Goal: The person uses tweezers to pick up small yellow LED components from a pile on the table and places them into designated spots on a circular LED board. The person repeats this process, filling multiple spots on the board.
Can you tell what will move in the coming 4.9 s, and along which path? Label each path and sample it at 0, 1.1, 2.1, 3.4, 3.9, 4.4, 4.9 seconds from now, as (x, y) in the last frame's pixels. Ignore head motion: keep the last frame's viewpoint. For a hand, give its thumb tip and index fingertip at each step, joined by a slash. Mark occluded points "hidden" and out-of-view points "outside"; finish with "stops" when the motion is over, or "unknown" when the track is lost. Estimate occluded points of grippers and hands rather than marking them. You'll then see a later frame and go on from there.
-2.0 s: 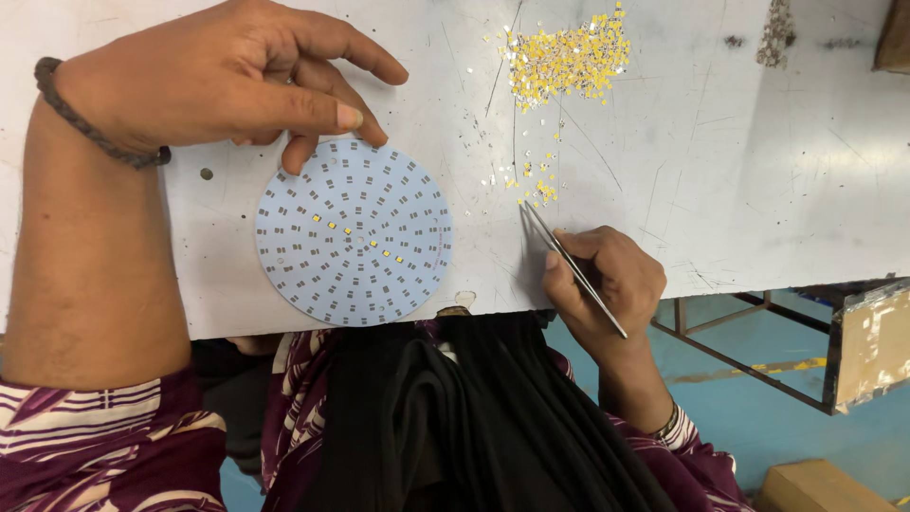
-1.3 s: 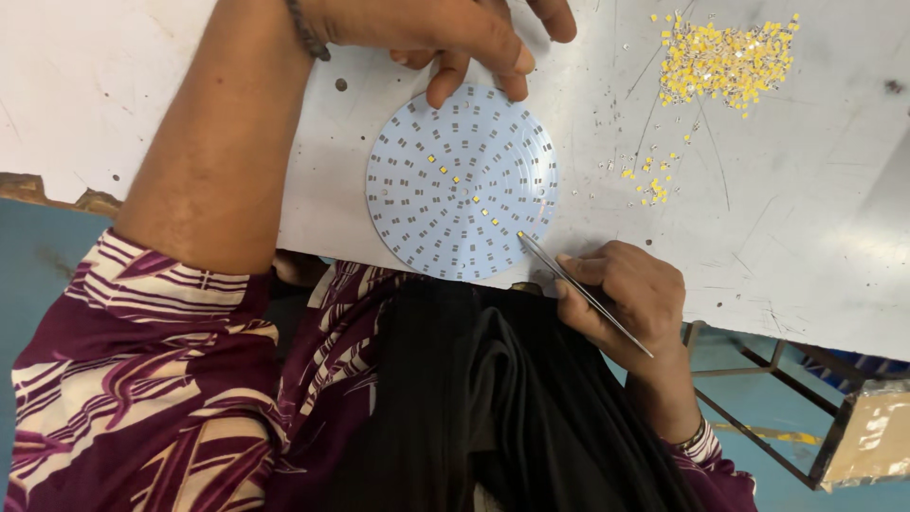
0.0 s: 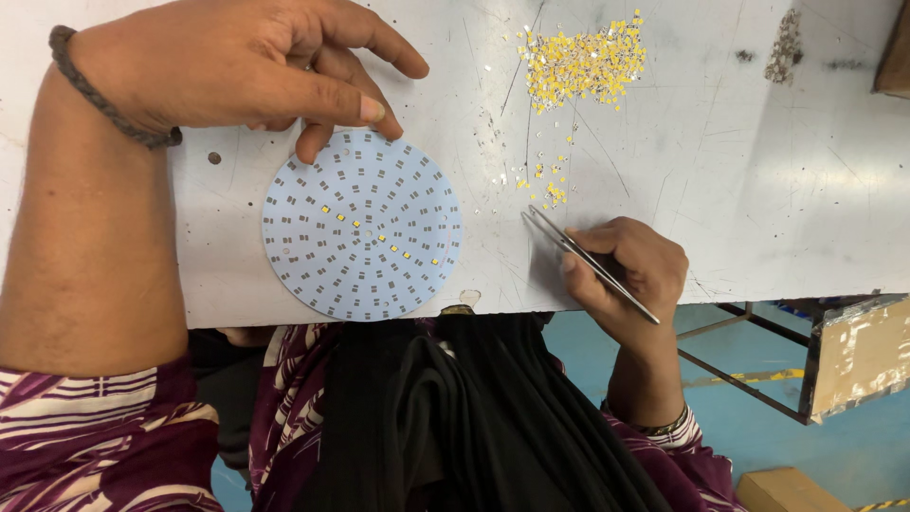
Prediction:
metal tweezers: (593, 265) (494, 310) (586, 256) (397, 291) (410, 274) (428, 274) (604, 286)
round pale blue LED board: (363, 226) (363, 226) (363, 226) (372, 232) (382, 230) (383, 227) (399, 196)
left hand: (365, 109)/(408, 71) (371, 127)/(407, 74) (369, 114)/(414, 74) (368, 152)/(412, 101) (371, 155)/(411, 111) (373, 157)/(413, 115) (255, 40)/(260, 23)
right hand: (563, 249)/(578, 241) (464, 297)/(471, 284) (557, 236)/(574, 229) (367, 283)/(379, 269) (385, 275)/(384, 253) (400, 271)/(410, 252) (612, 291)/(596, 299)

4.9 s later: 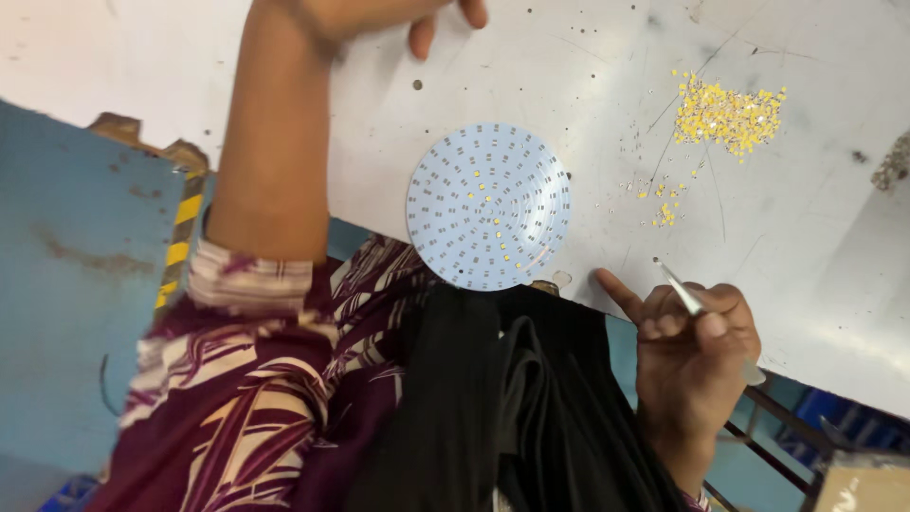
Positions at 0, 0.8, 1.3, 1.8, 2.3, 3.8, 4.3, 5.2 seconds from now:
metal tweezers: (700, 310) (681, 334) outside (892, 71) (855, 29) outside (909, 90) (854, 214)
pile of small yellow LEDs: (727, 115) (727, 115) (727, 115) (741, 108) (758, 101) (712, 105) stops
left hand: (489, 7)/outside outside outside (510, 50)/(583, 27) (663, 67)/(641, 60) (447, 220)/(446, 170) (453, 234)/(437, 166) outside
right hand: (710, 315)/(684, 322) (683, 335)/(669, 326) outside/(888, 98) unknown

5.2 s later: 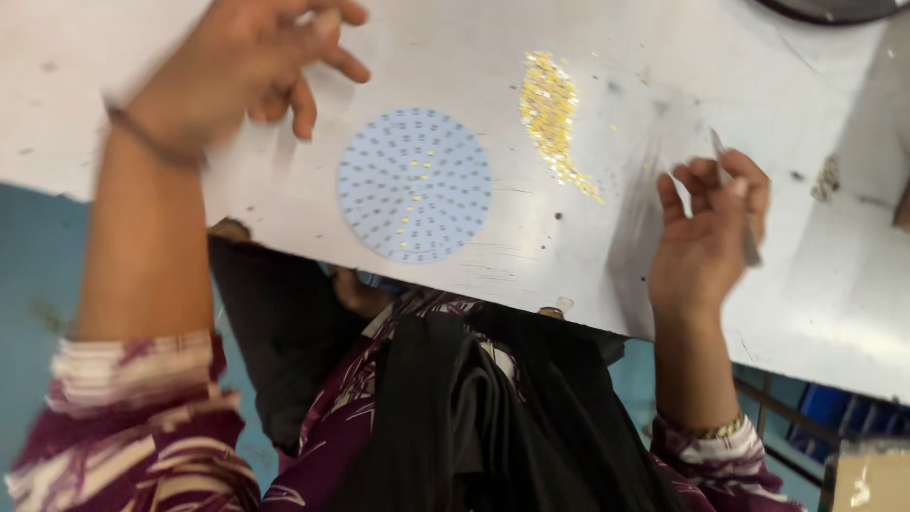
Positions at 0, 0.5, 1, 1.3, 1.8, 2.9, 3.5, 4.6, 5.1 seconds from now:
metal tweezers: (735, 196) (674, 230) (595, 342) (596, 338) (587, 315) (526, 310) (599, 291) (581, 293) (566, 308)
tiny yellow LED chip: hidden hidden (535, 250) (535, 250) (535, 250) (464, 256) (475, 263) stops
tiny yellow LED chip: hidden hidden hidden hidden hidden hidden hidden (524, 237) (494, 261)
left hand: (328, 40)/(346, 27) (442, 51)/(461, 62) (442, 57)/(485, 91) (422, 69)/(477, 77) (441, 77)/(482, 90) (413, 120)/(433, 107) (422, 104)/(445, 99) (427, 110)/(440, 92) (463, 103)/(462, 89)
right hand: (735, 175)/(725, 155) (674, 224)/(641, 196) (571, 334)/(583, 314) (569, 319)/(583, 306) (561, 290)/(583, 291) (497, 296)/(515, 284) (569, 273)/(584, 264) (551, 279)/(566, 263) (533, 302)/(545, 285)

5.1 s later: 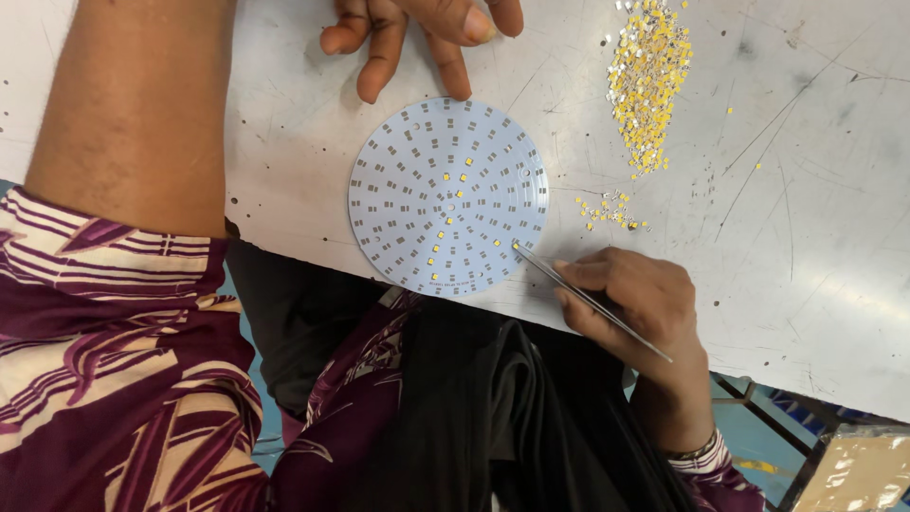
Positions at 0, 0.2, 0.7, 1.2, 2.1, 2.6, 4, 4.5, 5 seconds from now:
metal tweezers: (593, 303) (589, 301) (625, 281) (624, 294) (643, 291) (627, 290) (527, 310) (625, 300) (617, 290)
left hand: (493, 39)/(487, 16) (507, 54)/(500, 27) (454, 49)/(477, 29) (475, 51)/(491, 15) (444, 60)/(465, 25) (451, 52)/(468, 29) (476, 56)/(493, 17) (449, 64)/(467, 26) (473, 59)/(491, 22)
right hand: (555, 292)/(571, 275) (551, 294)/(566, 275) (595, 256)/(619, 250) (576, 263)/(593, 253) (606, 260)/(625, 255) (594, 266)/(616, 259) (499, 285)/(519, 273) (597, 269)/(617, 268) (583, 261)/(604, 259)

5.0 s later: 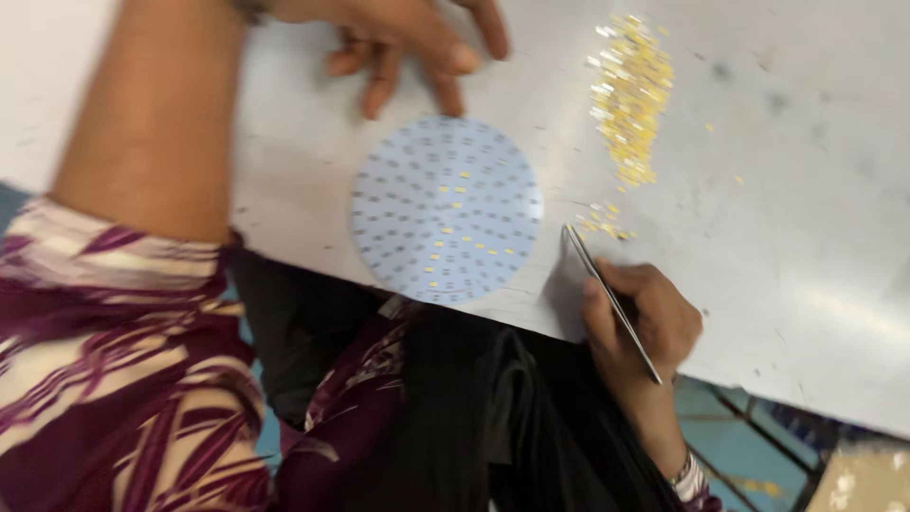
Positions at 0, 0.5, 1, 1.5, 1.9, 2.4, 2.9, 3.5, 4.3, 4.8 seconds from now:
metal tweezers: (614, 304) (491, 276) (587, 303) (639, 308) (638, 300) (527, 297) (503, 281) (488, 278) (497, 271) (495, 271)
tiny yellow LED chip: (567, 226) (439, 205) stops
tiny yellow LED chip: hidden hidden hidden hidden (593, 226) (468, 225) (449, 216) (448, 207) (456, 197) hidden
left hand: (483, 79)/(501, 48) (462, 95)/(481, 64) (470, 89)/(491, 57) (440, 86)/(462, 67) (440, 82)/(473, 62) (474, 90)/(492, 51) (452, 93)/(474, 58) (456, 93)/(475, 65) stops
right hand: (582, 275)/(602, 273) (459, 253)/(475, 247) (551, 269)/(570, 263) (614, 276)/(628, 275) (611, 270)/(627, 265) (499, 273)/(517, 265) (472, 261)/(487, 252) (455, 252)/(478, 249) (467, 245)/(486, 243) (467, 247)/(486, 245)

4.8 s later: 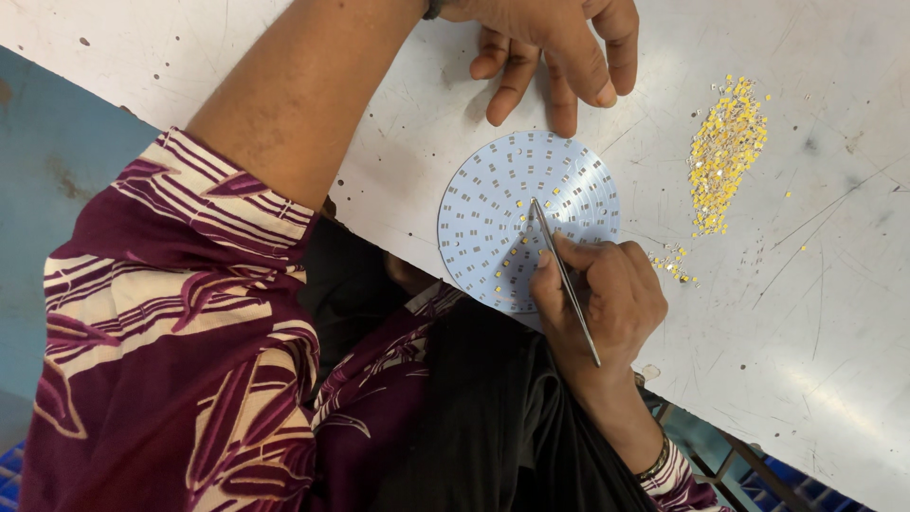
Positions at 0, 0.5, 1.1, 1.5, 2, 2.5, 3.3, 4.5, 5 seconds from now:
metal tweezers: (567, 283) (565, 284) (559, 285) (557, 287) (699, 332) (710, 390) (726, 349) (655, 355) (635, 353)
tiny yellow LED chip: (519, 203) (519, 203) (519, 203) (519, 204) (529, 205) (539, 206) stops
tiny yellow LED chip: hidden hidden hidden hidden hidden hidden (693, 268) (597, 280) (579, 280)
left hand: (589, 104)/(599, 74) (588, 107)/(600, 77) (586, 106)/(597, 77) (582, 109)/(599, 75) (610, 109)/(627, 75) (587, 113)/(602, 84) (565, 102)/(575, 76) unknown
right hand: (542, 253)/(564, 255) (539, 252)/(562, 254) (530, 255)/(556, 258) (527, 256)/(553, 262) (671, 303)/(690, 303) (682, 346)/(694, 347) (706, 318)/(721, 316) (623, 331)/(647, 325) (610, 332)/(632, 322)

